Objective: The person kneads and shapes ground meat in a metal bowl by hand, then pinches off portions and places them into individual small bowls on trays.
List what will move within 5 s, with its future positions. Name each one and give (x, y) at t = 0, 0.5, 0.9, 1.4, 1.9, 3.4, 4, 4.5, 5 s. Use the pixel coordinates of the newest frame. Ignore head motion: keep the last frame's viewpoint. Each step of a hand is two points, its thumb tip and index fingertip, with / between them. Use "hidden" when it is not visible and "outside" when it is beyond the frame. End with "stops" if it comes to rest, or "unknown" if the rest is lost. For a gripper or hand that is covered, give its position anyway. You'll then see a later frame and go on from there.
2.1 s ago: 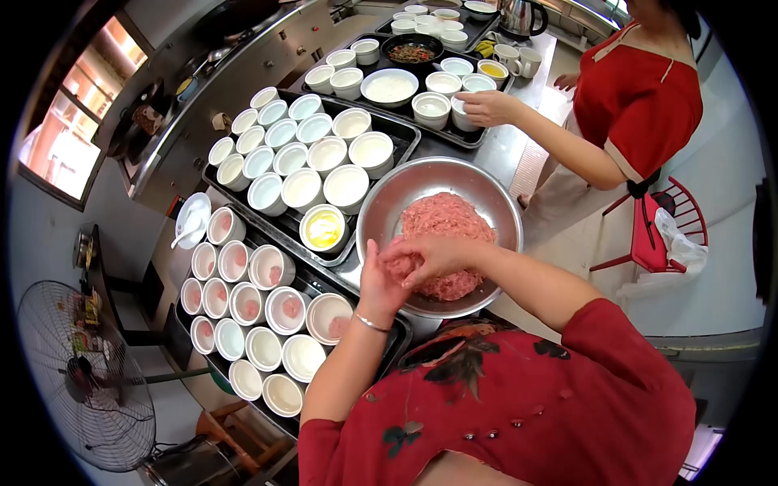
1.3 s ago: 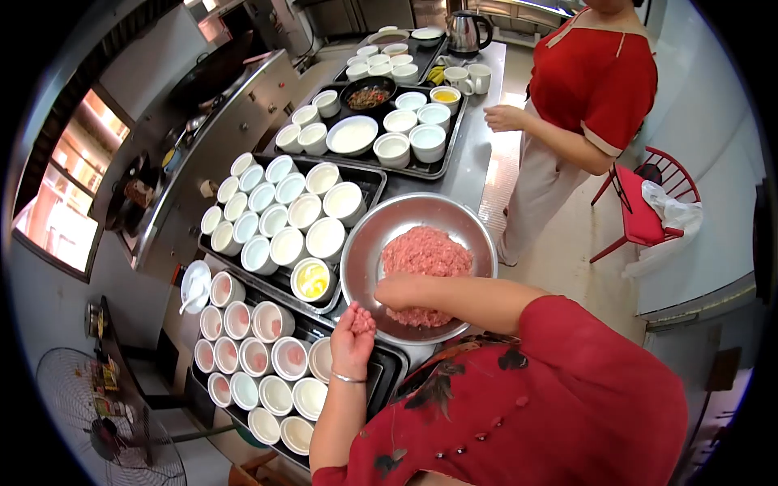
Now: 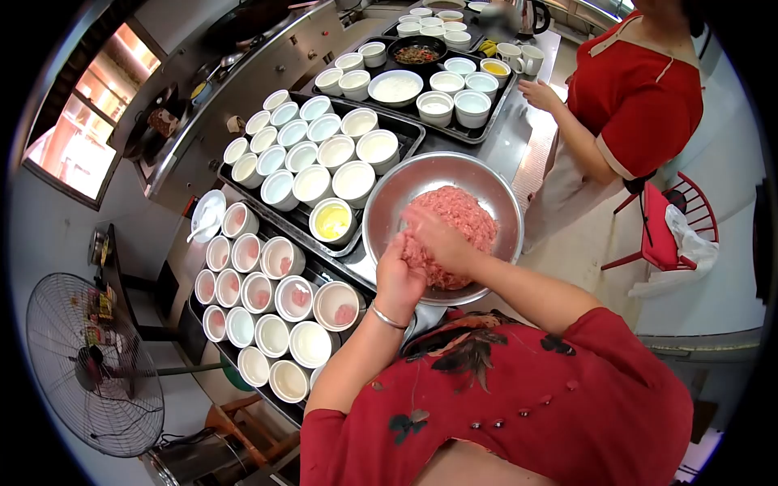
ground meat portion: (415, 253) (405, 249) (424, 246) (427, 245) (362, 287) hidden hidden hidden hidden
left hand: (399, 233)/(409, 228) (391, 230)/(410, 225) (396, 226)/(414, 222) (395, 225)/(425, 221) (342, 271)/(361, 269) (341, 282)/(364, 262) (334, 285)/(350, 290) (340, 281)/(352, 288) (343, 286)/(359, 276)
right hand: (422, 219)/(406, 214) (417, 235)/(407, 219) (425, 220)/(411, 225) (438, 214)/(422, 217) (354, 347)/(233, 201) (492, 249)/(479, 167) (404, 204)/(364, 123) (364, 225)/(304, 159) (314, 167)/(256, 123)

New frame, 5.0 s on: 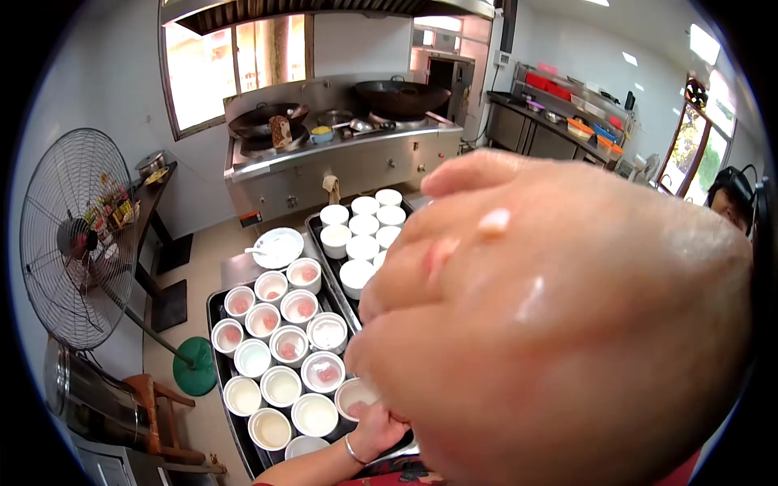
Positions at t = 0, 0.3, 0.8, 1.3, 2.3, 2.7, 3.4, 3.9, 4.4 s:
ground meat portion: hidden (408, 412) (351, 394) (311, 381) (259, 359) stops
ground meat portion: hidden hidden hidden hidden (494, 382) (474, 399) hidden hidden (486, 392)
left hand: (394, 389)/(410, 388) (399, 393)/(411, 398) (341, 376)/(352, 380) (257, 347)/(255, 344) (452, 377)/(465, 382) (467, 377)/(479, 380) (455, 374)/(484, 380) (491, 387)/(490, 369) (466, 372)/(481, 372)
right hand: (517, 328)/(512, 288) (502, 330)/(484, 296) (418, 372)/(376, 355) (477, 380)/(473, 370) (485, 390)/(482, 382) (483, 399)/(484, 386) (480, 391)/(476, 384) (493, 376)/(476, 373) (492, 370)/(477, 367)

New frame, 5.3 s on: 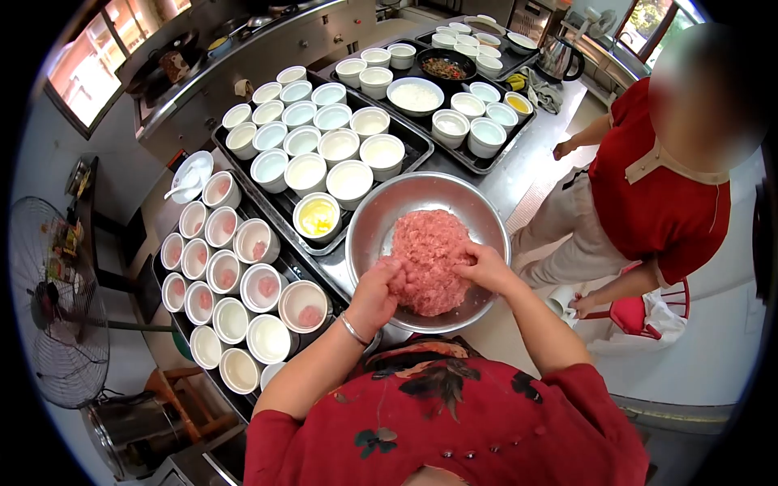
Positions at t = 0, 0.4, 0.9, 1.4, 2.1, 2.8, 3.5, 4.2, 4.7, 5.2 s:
ground meat portion: (396, 282) (425, 273) (407, 279) (421, 271) (420, 275) (373, 304) (272, 332) (212, 345) stops
ground meat portion: hidden hidden hidden hidden hidden hidden hidden (419, 252) (405, 281) (405, 280)
left hand: (394, 261)/(403, 262) (429, 271)/(435, 261) (414, 267)/(419, 260) (413, 253)/(428, 240) (409, 253)/(424, 242) (360, 268)/(396, 266) (208, 337)/(206, 331) (355, 269)/(368, 267) (396, 260)/(412, 256) (407, 277)/(416, 267)
right hand: (455, 274)/(451, 259) (430, 284)/(426, 265) (446, 252)/(437, 251) (431, 257)/(418, 244) (433, 252)/(420, 243) (383, 301)/(378, 293) (420, 270)/(418, 242) (411, 268)/(408, 255) (420, 287)/(410, 262) (413, 287)/(408, 266)

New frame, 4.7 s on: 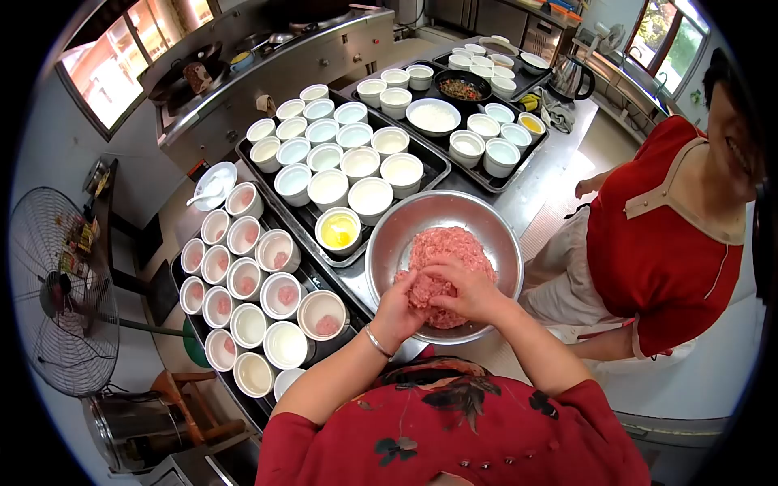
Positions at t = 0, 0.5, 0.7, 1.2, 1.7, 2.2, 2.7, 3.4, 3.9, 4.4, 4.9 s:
ground meat portion: (422, 292) (423, 290) (422, 294) (426, 294) (422, 295) (436, 284) (453, 271) (453, 275) (488, 300) (459, 280) (458, 283)
left hand: (414, 272)/(430, 268) (425, 287)/(433, 278) (414, 283)/(427, 277) (426, 281)/(431, 278) (426, 288)/(427, 277) (479, 276)/(482, 264) (441, 243)/(471, 244) (436, 246)/(464, 249) (488, 278)/(494, 263) (438, 254)/(462, 260) (445, 257)/(475, 265)
right hand: (437, 296)/(428, 273) (430, 297)/(426, 277) (433, 295)/(429, 280) (446, 285)/(442, 267) (454, 282)/(457, 271) (476, 259)/(453, 259) (465, 267)/(460, 244) (480, 253)/(468, 245) (496, 259)/(470, 260) (479, 274)/(473, 257) (468, 274)/(460, 265)

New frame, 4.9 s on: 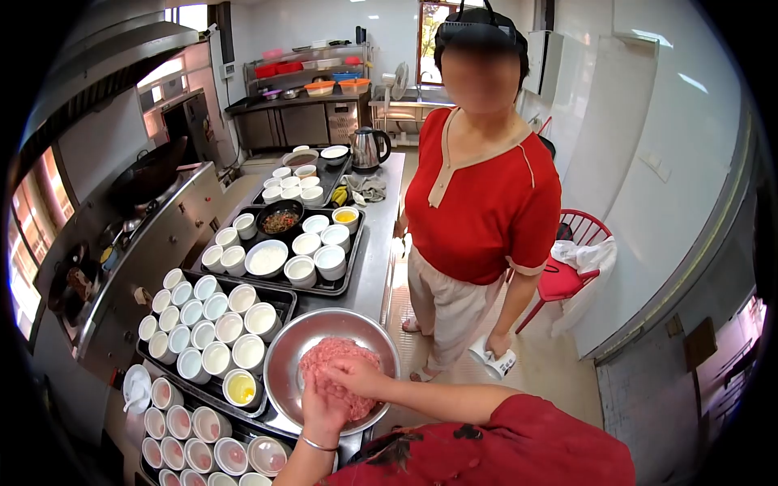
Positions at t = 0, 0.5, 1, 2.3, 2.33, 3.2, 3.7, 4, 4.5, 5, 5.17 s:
ground meat portion: (326, 383) (351, 384) (326, 381) hidden hidden (321, 386) (291, 427) (274, 449) outside (224, 485) (224, 485)
left hand: (303, 371)/(326, 364) (333, 370)/(337, 360) (304, 372)/(325, 365) (302, 370)/(323, 368) (303, 369)/(324, 367) (307, 377)/(318, 368) (301, 382)/(319, 375) (272, 432)/(282, 429) outside (250, 461)/(246, 453) (288, 420)/(290, 413)
right hand: (327, 373)/(322, 369) (342, 355)/(327, 364) (333, 362)/(328, 357) (322, 374)/(318, 373) (321, 378)/(316, 375) (329, 362)/(319, 360) (322, 384)/(316, 378) (335, 354)/(329, 359) (321, 379)/(317, 377) (336, 386)/(330, 359) (334, 392)/(333, 374)

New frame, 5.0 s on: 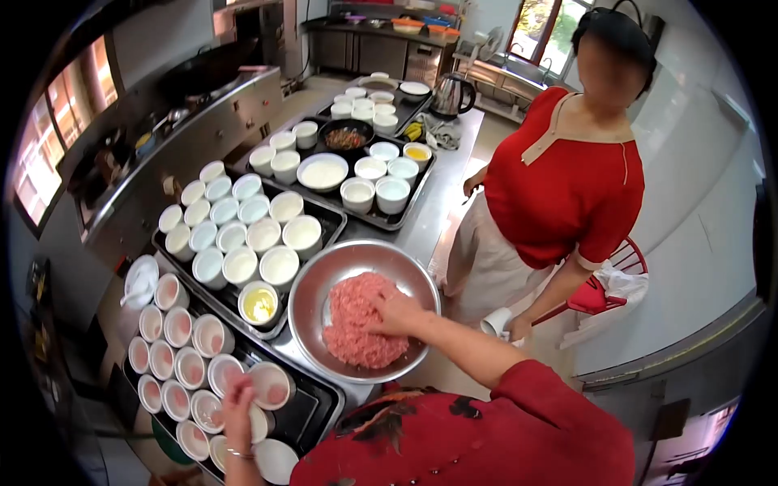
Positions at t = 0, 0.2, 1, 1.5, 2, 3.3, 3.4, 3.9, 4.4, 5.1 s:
ground meat portion: hidden hidden (388, 330) (357, 337) (353, 336) (380, 328) (366, 328) (383, 328) (357, 325) hidden
left hand: (250, 390)/(248, 381) (311, 356)/(314, 348) (340, 328)/(345, 324) (345, 312)/(370, 315) (337, 316)/(352, 315) (366, 306)/(371, 295) (351, 305)/(372, 300) (349, 305)/(374, 299) (338, 307)/(367, 300) (334, 307)/(363, 305)
right hand: (369, 328)/(370, 297) (363, 334)/(367, 314) (390, 348)/(380, 335) (359, 355)/(351, 338) (360, 333)/(359, 328) (383, 302)/(364, 303) (373, 313)/(361, 303) (388, 299)/(373, 307) (360, 323)/(355, 303) (363, 325)/(356, 310)

